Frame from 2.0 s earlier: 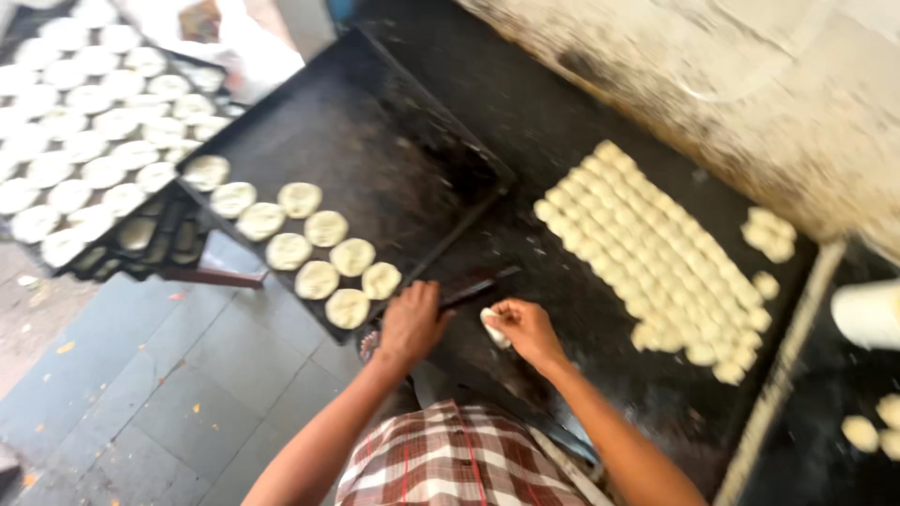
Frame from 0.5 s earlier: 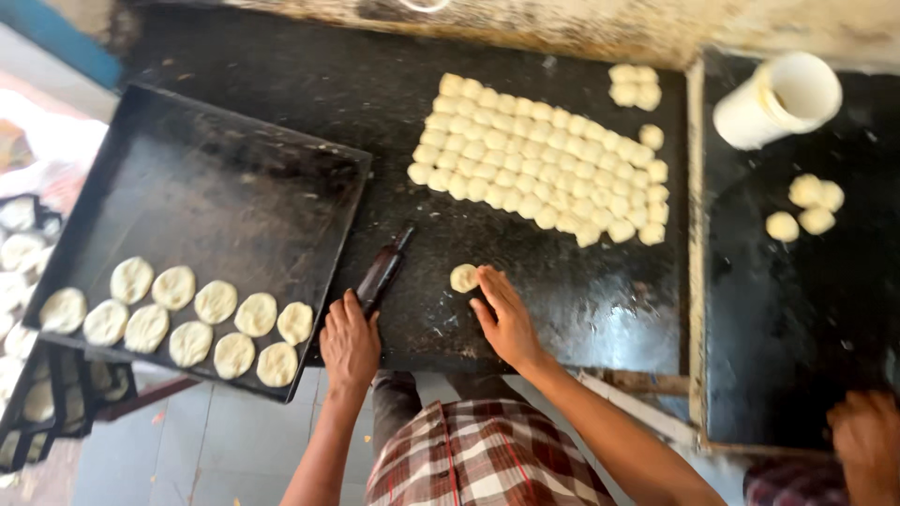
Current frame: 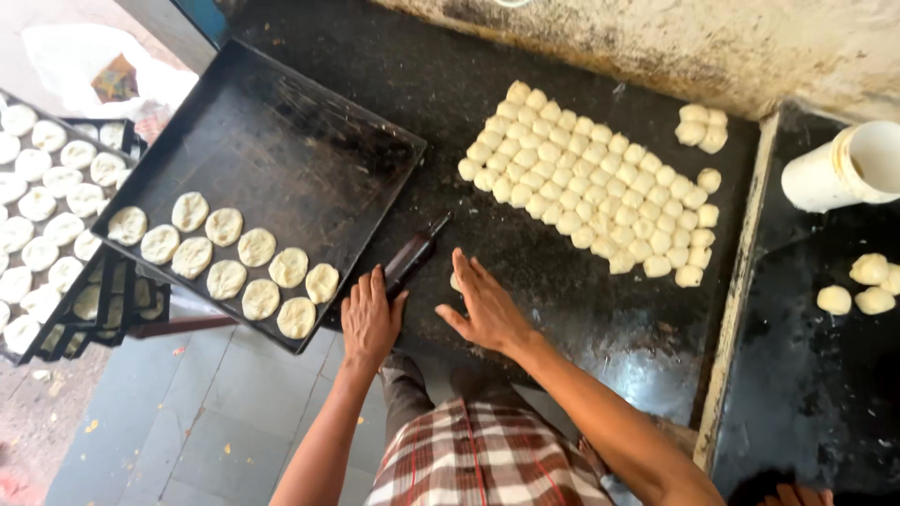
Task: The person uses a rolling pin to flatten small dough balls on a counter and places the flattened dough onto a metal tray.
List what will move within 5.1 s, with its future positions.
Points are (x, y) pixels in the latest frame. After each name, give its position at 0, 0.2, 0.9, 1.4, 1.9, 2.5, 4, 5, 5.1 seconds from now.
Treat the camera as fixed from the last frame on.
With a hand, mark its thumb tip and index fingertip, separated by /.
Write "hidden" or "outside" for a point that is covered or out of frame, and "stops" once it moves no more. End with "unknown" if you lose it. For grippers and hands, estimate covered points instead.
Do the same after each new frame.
dark wooden rolling pin: (406, 259) (415, 255) (401, 278) (418, 267) (433, 258) (424, 259) (416, 265) (435, 276) (421, 281)
small dough piece: (457, 281) (465, 277) (463, 288) (210, 228) (157, 202) stops
small dough piece: hidden hidden hidden hidden hidden hidden (473, 276) (345, 247) (345, 247)
left hand: (402, 292)/(375, 263) (416, 286)/(386, 260) (402, 302)/(374, 276) (394, 298)/(383, 276) (389, 300)/(393, 282) (407, 293)/(389, 264) (407, 288)/(382, 268) (403, 307)/(395, 281) (401, 306)/(392, 270)
right hand: (447, 305)/(460, 255) (433, 314)/(453, 277) (464, 268)/(474, 257) (173, 215)/(173, 217) (283, 215)/(312, 227) (495, 258)/(488, 232) (472, 266)/(481, 254) (367, 218)/(368, 200) (409, 178)/(420, 162)

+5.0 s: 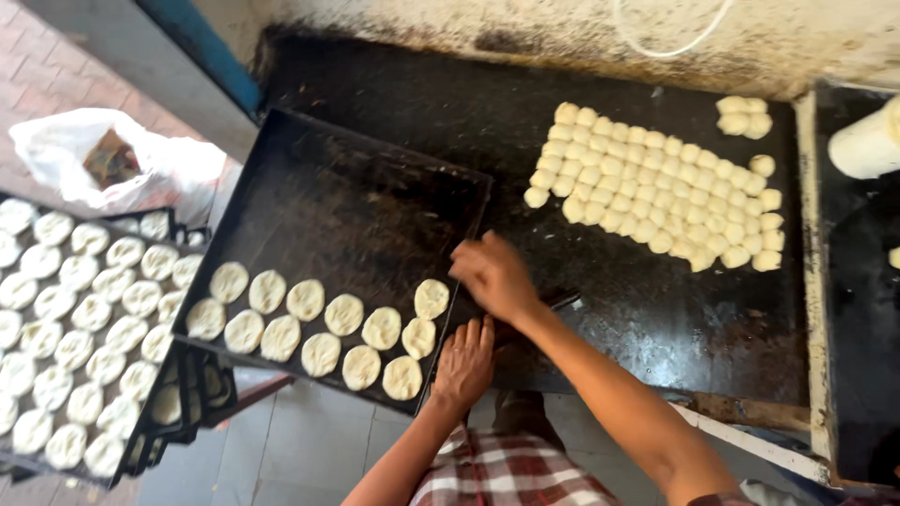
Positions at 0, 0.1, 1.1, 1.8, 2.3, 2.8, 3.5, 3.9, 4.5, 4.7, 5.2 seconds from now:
dark wooden rolling pin: (527, 318) (516, 324) (515, 287) (555, 294) (506, 309) (503, 318) (532, 314) (538, 313) (506, 305) (505, 303) (498, 293)
small dough piece: (536, 197) (536, 197) (568, 299) (575, 315) (562, 314) (465, 302) (403, 286) (402, 290) (391, 286) stops
small dough piece: (574, 209) (574, 209) (574, 209) (574, 209) (574, 209) (574, 209) (574, 209) (574, 209) (572, 209) (596, 278) (590, 291)
left hand: (499, 352)/(487, 327) (500, 352)/(486, 318) (507, 320)/(486, 293) (552, 306)/(522, 276) (505, 336)/(476, 317) (502, 341)/(480, 318) (497, 351)/(498, 322) (502, 350)/(491, 331) (497, 334)/(472, 308) stops
right hand: (465, 271)/(463, 253) (496, 227)/(503, 211) (575, 315)/(578, 271) (591, 253)/(587, 246) (562, 316)/(565, 307) (476, 282)/(463, 295) (400, 330)/(392, 293) (411, 325)/(404, 289) (583, 212)/(575, 202) (608, 286)/(604, 264) (594, 281)/(581, 266)

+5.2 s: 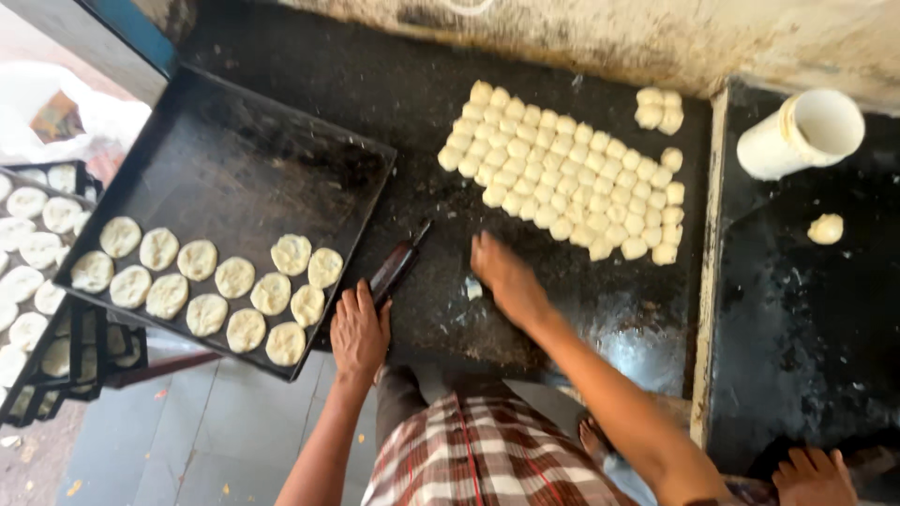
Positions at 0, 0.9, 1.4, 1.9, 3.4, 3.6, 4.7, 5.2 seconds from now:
dark wooden rolling pin: (391, 268) (413, 279) (455, 279) (393, 285) (404, 299) (400, 286) (434, 282) (451, 319)
small dough piece: (485, 271) (473, 294) (471, 299) (462, 299) (261, 242) stops
small dough piece: (450, 157) (450, 157) (450, 157) (450, 157) (442, 161) (455, 179) (470, 297) (470, 297)
left hand: (387, 303)/(360, 282) (415, 305)/(384, 281) (451, 291)/(425, 257) (391, 307)/(361, 289) (384, 323)/(370, 291) (386, 314)/(367, 287) (431, 299)/(403, 277) (441, 337)/(433, 294)
right hand: (488, 260)/(476, 244) (453, 342)/(464, 304) (490, 239)/(488, 230) (460, 297)/(461, 288) (455, 168)/(439, 156) (469, 192)/(453, 182) (480, 295)/(476, 274) (496, 296)/(495, 279)

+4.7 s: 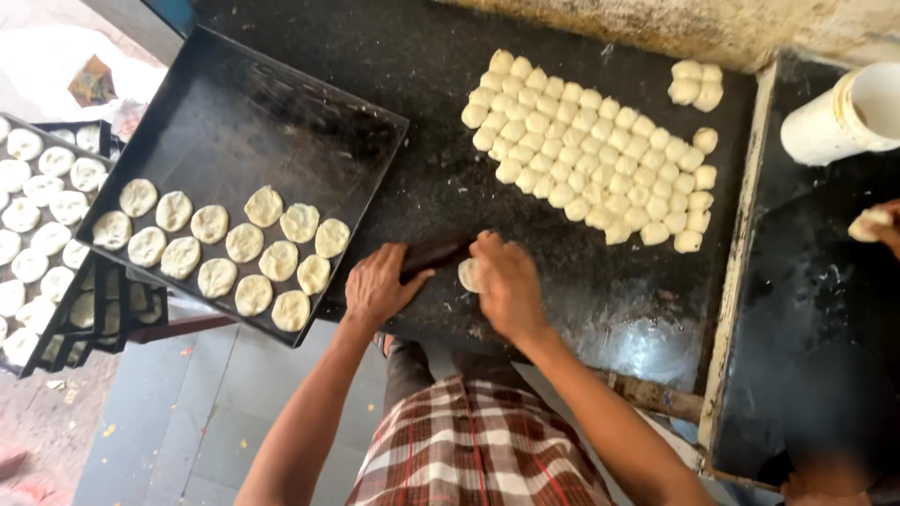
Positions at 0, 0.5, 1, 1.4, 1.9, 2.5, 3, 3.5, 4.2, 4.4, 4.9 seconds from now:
dark wooden rolling pin: (435, 254) (452, 294) (401, 255) (407, 252) (414, 249) (420, 230) (418, 229) (469, 244) (456, 249) (452, 250) (444, 254)
small dough piece: (470, 274) (470, 274) (444, 281) (213, 177) (230, 178) stops
small dough piece: (508, 170) (508, 170) (508, 170) (508, 170) (497, 156) (491, 208) (486, 250) (487, 268) (392, 263) (193, 182) (194, 160)
left hand: (432, 272)/(404, 247) (440, 311)/(434, 267) (392, 280)/(368, 255) (405, 295)/(404, 272) (398, 275)/(379, 246) (412, 256)/(387, 235) (423, 259)/(387, 232) (463, 262)/(437, 230) (399, 283)/(376, 266) (403, 288)/(387, 264) (403, 294)/(408, 268)
right hand: (482, 271)/(479, 249) (500, 272)/(500, 254) (426, 274)/(428, 272) (197, 188)/(183, 175) (482, 162)/(488, 145) (511, 236)/(504, 217) (452, 300)/(471, 247) (505, 211)/(503, 201) (373, 254)/(373, 254) (195, 172)/(199, 182) (196, 181)/(178, 165)

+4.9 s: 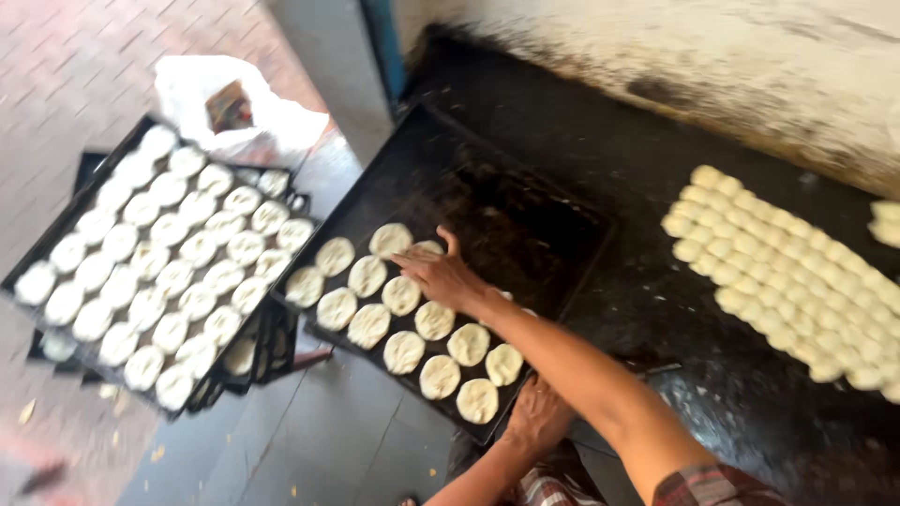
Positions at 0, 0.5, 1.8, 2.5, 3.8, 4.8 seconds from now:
dark wooden rolling pin: (619, 368) (603, 365) (664, 379) (597, 354) (597, 364) (622, 346)
small dough piece: (730, 299) (739, 288) (675, 378) (640, 383) (349, 210) (349, 210)
left hand: (568, 401)/(574, 373) (578, 391)/(566, 355) (650, 399)/(625, 365) (589, 380)/(563, 355) (576, 390)/(570, 357) (613, 379)/(592, 349)
right hand: (407, 263)/(393, 245) (723, 289)/(729, 275) (710, 351)/(700, 334) (651, 389)/(654, 380) (669, 306)/(685, 310) (694, 404)/(695, 360)

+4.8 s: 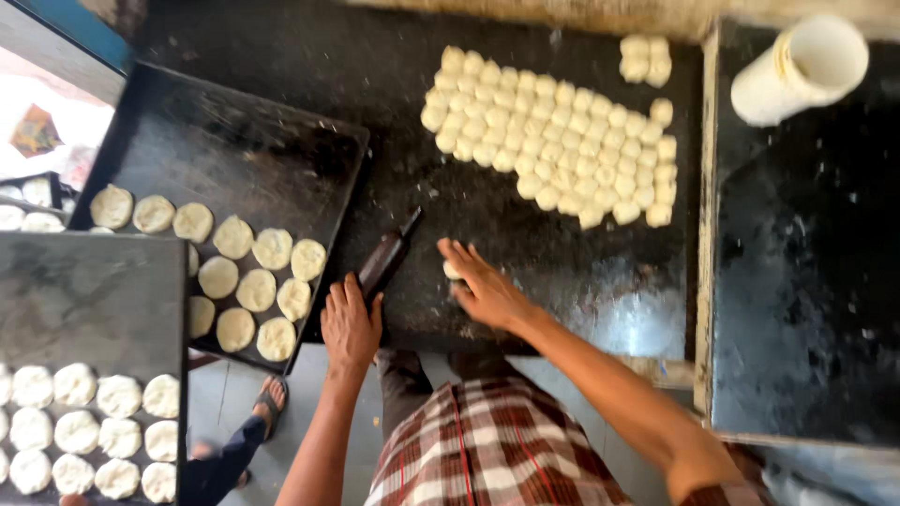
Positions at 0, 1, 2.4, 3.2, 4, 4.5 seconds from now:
dark wooden rolling pin: (381, 261) (437, 290) hidden (388, 259) (447, 281) (427, 293)
small dough piece: (453, 268) (268, 230) stops
left hand: (380, 295)/(351, 273) (429, 315)/(413, 279) (365, 305)/(352, 288) (385, 288)/(355, 269) (444, 301)/(418, 272) (423, 314)/(398, 286)
right hand: (450, 294)/(444, 254) (473, 261)/(469, 245) (331, 243)/(333, 232) (488, 236)/(480, 217) (467, 233)/(465, 225) (478, 253)/(482, 234)

